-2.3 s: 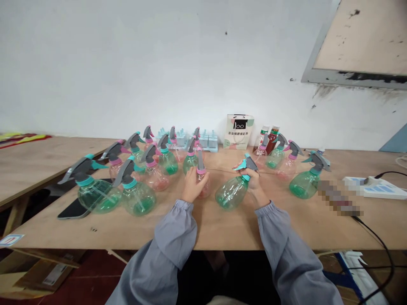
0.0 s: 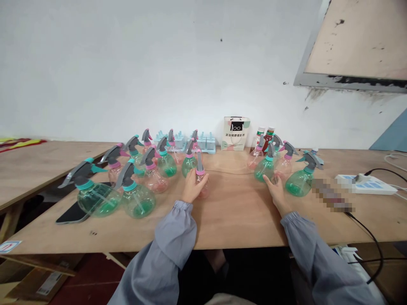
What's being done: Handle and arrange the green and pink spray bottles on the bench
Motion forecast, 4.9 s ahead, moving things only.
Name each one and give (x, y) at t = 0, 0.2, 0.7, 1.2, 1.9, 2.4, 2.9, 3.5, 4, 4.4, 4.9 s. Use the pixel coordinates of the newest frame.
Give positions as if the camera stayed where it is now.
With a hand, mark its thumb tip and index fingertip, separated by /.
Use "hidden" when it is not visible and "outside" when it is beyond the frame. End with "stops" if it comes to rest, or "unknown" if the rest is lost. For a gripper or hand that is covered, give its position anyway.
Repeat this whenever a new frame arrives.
pink spray bottle: (202, 181) (205, 181) (224, 186) (227, 186) (229, 194) (223, 192) (224, 193) (233, 188) (282, 185) (279, 180) (278, 180)
green spray bottle with pink collar: (189, 164) (189, 164) (189, 164) (191, 163) (197, 173) stops
left hand: (206, 175)/(202, 176) (210, 178)/(206, 175) (221, 190)/(220, 175) (196, 170)/(184, 158) (201, 182)/(189, 168) stops

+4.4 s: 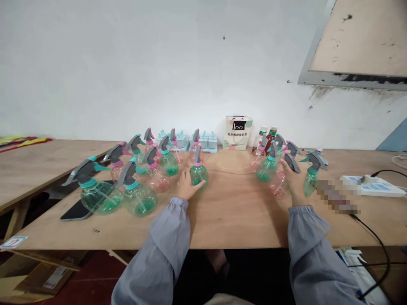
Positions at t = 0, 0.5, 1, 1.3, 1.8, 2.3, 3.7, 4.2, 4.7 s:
green spray bottle with pink collar: (198, 173) (198, 173) (216, 182) (223, 188) (222, 190) (221, 191) (220, 188) (222, 182) (237, 166)
pink spray bottle: (196, 141) (196, 141) (196, 141) (196, 141) (194, 158) (192, 174) (192, 170) (194, 163) (194, 159)
left hand: (203, 181)/(191, 167) (204, 181)/(192, 167) (224, 195)/(209, 178) (197, 167)/(197, 167) unknown
right hand: (281, 159)/(284, 157) (282, 166)/(308, 159) (210, 175)/(219, 157) (218, 170)/(216, 160) (220, 165)/(216, 164) (224, 168)/(219, 162) (225, 165)/(222, 164) (224, 160)/(224, 163) (237, 155)/(239, 149)

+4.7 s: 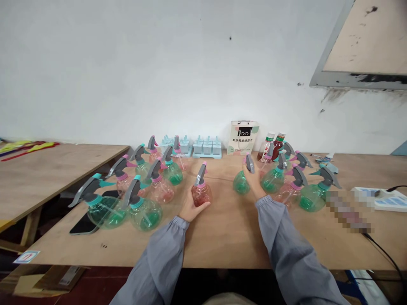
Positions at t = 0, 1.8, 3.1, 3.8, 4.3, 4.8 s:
green spray bottle with pink collar: (243, 179) (244, 165) stops
pink spray bottle: (201, 192) (208, 197) (219, 191) (221, 191) (220, 195) (222, 195)
green spray bottle with teal collar: (144, 211) (144, 211) (198, 184) stops
left hand: (208, 202)/(196, 183) (209, 205)/(199, 188) (204, 186)/(194, 173) stops
right hand: (243, 165)/(245, 159) (204, 181)/(209, 164) (222, 171)/(221, 170) (225, 170)/(223, 168) (223, 172)/(221, 171) (223, 173)/(221, 174)

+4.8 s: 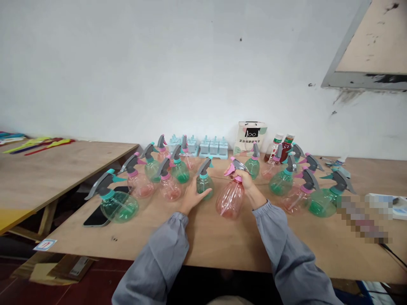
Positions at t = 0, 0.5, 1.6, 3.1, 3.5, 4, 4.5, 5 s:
pink spray bottle: (231, 195) (260, 184) (260, 180) stops
green spray bottle with teal collar: (204, 183) (204, 184) (216, 190) (232, 195) (232, 200) (230, 197) (228, 197) (258, 200)
pink spray bottle: (170, 186) (170, 186) (170, 186) (196, 188) stops
left hand: (210, 189)/(201, 174) (210, 189)/(201, 174) (219, 197)/(212, 180) (200, 183)/(196, 180) stops
right hand: (231, 173)/(228, 174) (260, 165)/(260, 164) (224, 188)/(231, 172) (233, 174)/(229, 172) (231, 178)/(225, 175) (232, 175)/(229, 174) (233, 175)/(231, 174) (261, 176)/(260, 179)

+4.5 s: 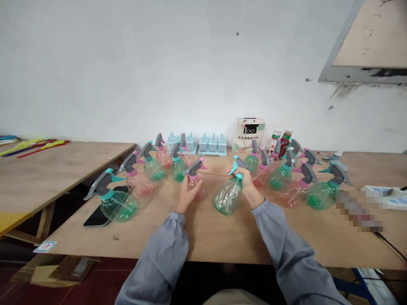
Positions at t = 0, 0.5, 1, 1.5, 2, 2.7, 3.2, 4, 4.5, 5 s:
green spray bottle with teal collar: (229, 192) (258, 195) (271, 195) stops
pink spray bottle: (196, 185) (196, 185) (196, 186) (197, 185) (209, 187) (218, 193) (222, 189) (217, 189) (217, 189) (226, 176)
green spray bottle with teal collar: (179, 167) (179, 167) (179, 167) (179, 167) (179, 167) (183, 172) (189, 183) stops
left hand: (201, 180)/(196, 177) (201, 180)/(197, 178) (201, 181)/(197, 178) (203, 183)/(198, 177) (216, 193)/(208, 182) (190, 172)/(178, 164) (195, 184)/(183, 173) stops
right hand: (233, 172)/(231, 171) (261, 171)/(260, 174) (272, 172)/(272, 176) (272, 199)/(304, 189) (204, 178)/(214, 163) (217, 171)/(216, 168) (226, 169)/(224, 165) (223, 168)/(223, 164) (222, 168)/(220, 164) (224, 162)/(224, 161)

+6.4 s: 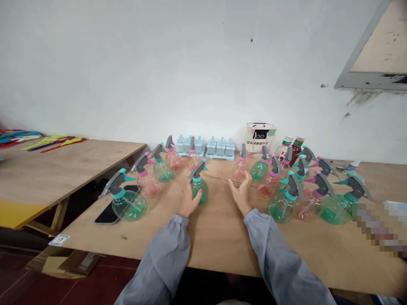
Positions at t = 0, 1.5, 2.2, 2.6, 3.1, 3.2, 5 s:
green spray bottle with teal collar: (199, 188) (226, 198) (226, 197) (226, 197) (228, 198) (228, 197) (244, 183)
pink spray bottle: (193, 158) (195, 178) (195, 182) (195, 181) (195, 181) (195, 181) (210, 194)
left hand: (201, 189)/(193, 176) (197, 182)/(191, 172) (198, 186)/(191, 174) (198, 186)/(191, 174) (198, 187)/(191, 174) (198, 187)/(191, 175) (217, 204)/(209, 185)
right hand: (230, 179)/(245, 170) (232, 176)/(229, 172) (230, 177)/(227, 174) (230, 177)/(226, 172) (232, 176)/(229, 172) (234, 175)/(232, 173) (205, 184)/(211, 168)

